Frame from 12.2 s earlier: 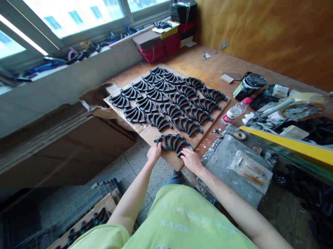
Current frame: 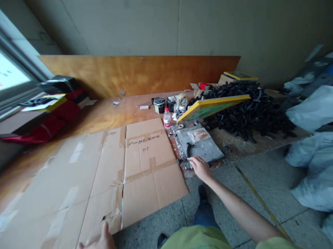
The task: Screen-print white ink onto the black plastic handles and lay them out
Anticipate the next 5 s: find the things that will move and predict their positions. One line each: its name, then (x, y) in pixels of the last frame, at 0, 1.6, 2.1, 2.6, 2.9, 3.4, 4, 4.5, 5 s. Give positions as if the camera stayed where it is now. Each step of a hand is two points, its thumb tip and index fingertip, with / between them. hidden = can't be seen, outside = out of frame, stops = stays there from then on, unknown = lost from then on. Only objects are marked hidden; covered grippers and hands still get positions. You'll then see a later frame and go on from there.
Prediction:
large taped cardboard sheet: (94, 183) (139, 156) stops
yellow-edged screen-printing frame: (211, 109) (211, 109) (211, 109) (211, 109) (211, 109) (216, 129) (205, 139) (205, 140) (213, 131)
small wooden squeegee: hidden (198, 109) (198, 109) (198, 109) (198, 109) (198, 109) (204, 120) (213, 116) (221, 96)
black plastic handle: (189, 148) hidden hidden hidden hidden (170, 154) stops
black plastic handle: hidden hidden (232, 135) (208, 129) (201, 130) hidden hidden hidden hidden
right hand: (192, 162)/(189, 161) (229, 134)/(230, 131) (234, 138)/(232, 136) (208, 133)/(205, 131) (201, 134)/(196, 133) (212, 124)/(208, 123) (198, 125)/(197, 125) (203, 129)/(201, 131) (199, 114)/(196, 108)

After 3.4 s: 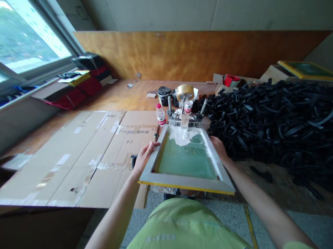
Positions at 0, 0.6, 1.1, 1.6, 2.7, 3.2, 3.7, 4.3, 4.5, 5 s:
yellow-edged screen-printing frame: (186, 158) (182, 160) (182, 161) (184, 159) (192, 127) (192, 127) (185, 160) (182, 160) (182, 160) (185, 157)
small wooden squeegee: (185, 122) (184, 136) (180, 142) (184, 117) (184, 117) (184, 117) (184, 117) (178, 146) (177, 140) (185, 118)
black plastic handle: hidden hidden hidden hidden (213, 148) (183, 146) hidden hidden hidden hidden
left hand: (155, 143)/(160, 145) (162, 157)/(161, 152) (162, 156)/(161, 152) (155, 146)/(158, 144) unknown
right hand: (206, 141)/(202, 137) (188, 136)/(187, 135) (188, 144)/(185, 146) (190, 122)/(188, 114) (214, 150)/(213, 148) (183, 147)/(179, 144) unknown

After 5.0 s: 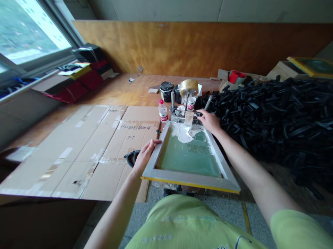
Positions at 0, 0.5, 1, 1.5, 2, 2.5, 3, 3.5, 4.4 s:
yellow-edged screen-printing frame: (188, 155) (199, 125) (199, 125) (199, 125) (201, 124) (195, 139) (190, 152) (184, 157) (188, 157)
small wooden squeegee: (189, 119) (189, 119) (189, 119) (189, 119) (189, 119) (189, 119) (189, 119) (185, 128) (188, 119)
black plastic handle: hidden (186, 142) (160, 151) (123, 164) stops
black plastic handle: hidden hidden (218, 161) (186, 145) (185, 144) hidden hidden hidden hidden
left hand: (155, 141)/(161, 141) (172, 140)/(178, 143) unknown
right hand: (199, 119)/(198, 114) (186, 148)/(186, 147) (222, 166)/(223, 165) (189, 146)/(188, 148) (189, 148)/(184, 145) unknown

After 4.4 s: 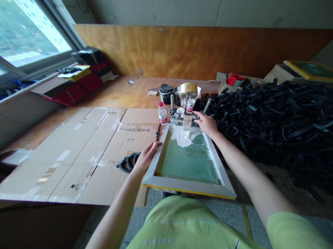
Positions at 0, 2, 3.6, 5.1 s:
yellow-edged screen-printing frame: (187, 160) (189, 157) (203, 125) (211, 123)
black plastic handle: hidden hidden (187, 146) (112, 177)
left hand: (158, 144)/(161, 143) (154, 141)/(161, 141) (150, 123)/(161, 124) (116, 175)/(118, 178)

